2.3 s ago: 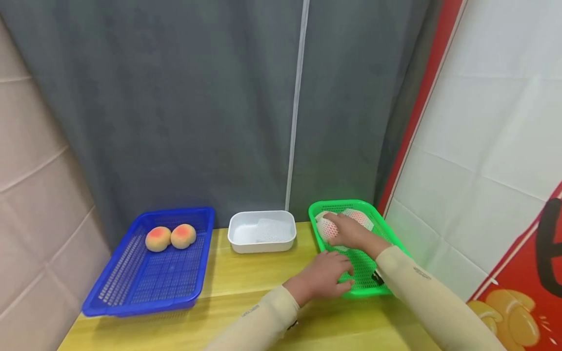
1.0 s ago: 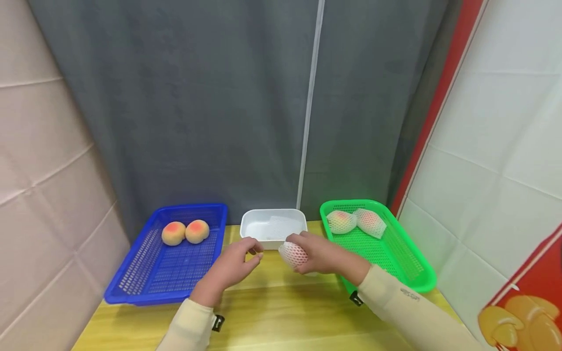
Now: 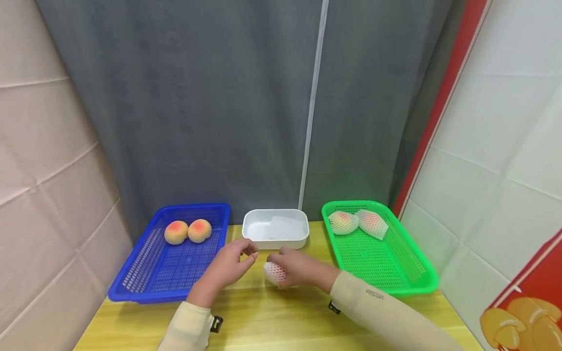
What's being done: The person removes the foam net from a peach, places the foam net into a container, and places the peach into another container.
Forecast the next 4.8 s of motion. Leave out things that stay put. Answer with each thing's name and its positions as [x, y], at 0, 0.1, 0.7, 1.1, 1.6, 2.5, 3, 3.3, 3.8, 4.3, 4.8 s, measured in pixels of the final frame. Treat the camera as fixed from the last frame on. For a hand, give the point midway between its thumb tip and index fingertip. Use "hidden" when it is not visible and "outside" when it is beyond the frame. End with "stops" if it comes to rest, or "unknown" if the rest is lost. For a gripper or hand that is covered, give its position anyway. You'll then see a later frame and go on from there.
left hand: [256, 256] [256, 257] [257, 259] [259, 260] [259, 259] [259, 265] [255, 267] [256, 267] [261, 266] [267, 269] [270, 272]
right hand: [273, 279] [272, 281] [270, 282] [270, 277] [286, 257] [279, 273] stops

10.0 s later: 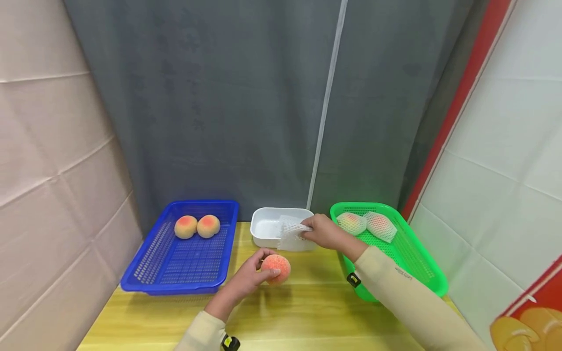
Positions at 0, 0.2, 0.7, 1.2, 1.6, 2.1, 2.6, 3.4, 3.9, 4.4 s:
white foam net: [294, 234] [292, 226] [281, 206] [272, 202] [268, 209] [268, 222] [269, 227] [280, 226] stops
right hand: [304, 238] [300, 228] [285, 211] [277, 206] [274, 210] [269, 225] [269, 234] [271, 225] [285, 232] [300, 249]

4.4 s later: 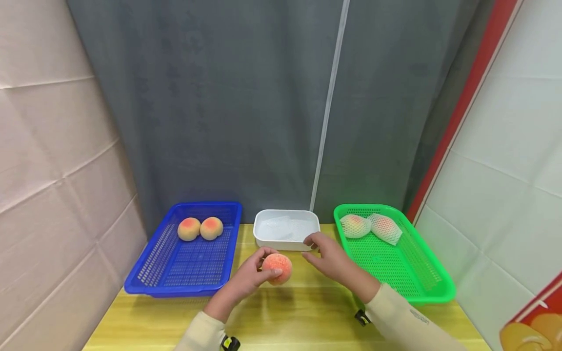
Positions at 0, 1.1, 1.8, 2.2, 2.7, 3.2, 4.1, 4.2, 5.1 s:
pink-red peach: [277, 268] [277, 268] [249, 255] [227, 239] [202, 229] [187, 222] [186, 232] [186, 234] [186, 244]
left hand: [279, 265] [277, 265] [249, 254] [225, 237] [202, 225] [183, 218] [181, 229] [183, 230] [182, 242]
right hand: [303, 252] [304, 266] [303, 269] [303, 273] [304, 276] [305, 278] stops

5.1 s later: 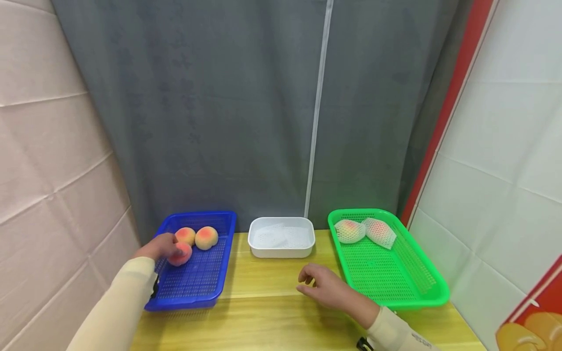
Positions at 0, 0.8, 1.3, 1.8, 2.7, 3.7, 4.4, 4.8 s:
left hand: [176, 252] [175, 255] [174, 254] [191, 237] [262, 269] [285, 285] [318, 277] [337, 275]
right hand: [299, 289] [296, 292] [298, 294] [298, 293] [298, 292] [302, 287] [331, 267] [348, 259]

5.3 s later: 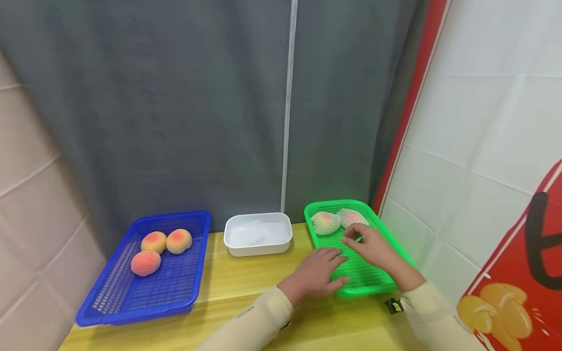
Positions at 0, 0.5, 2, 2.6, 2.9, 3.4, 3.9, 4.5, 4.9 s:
peach wrapped in foam net: [353, 218] [353, 218] [351, 218] [350, 219] [350, 219] [349, 216] [347, 210] [335, 218] [326, 224]
left hand: [349, 270] [360, 275] [358, 279] [357, 280] [357, 280] [356, 280] [356, 280] [354, 278] [313, 262]
right hand: [343, 240] [347, 229] [346, 219] [346, 222] [345, 222] [346, 219] [343, 213] [334, 221] [323, 229]

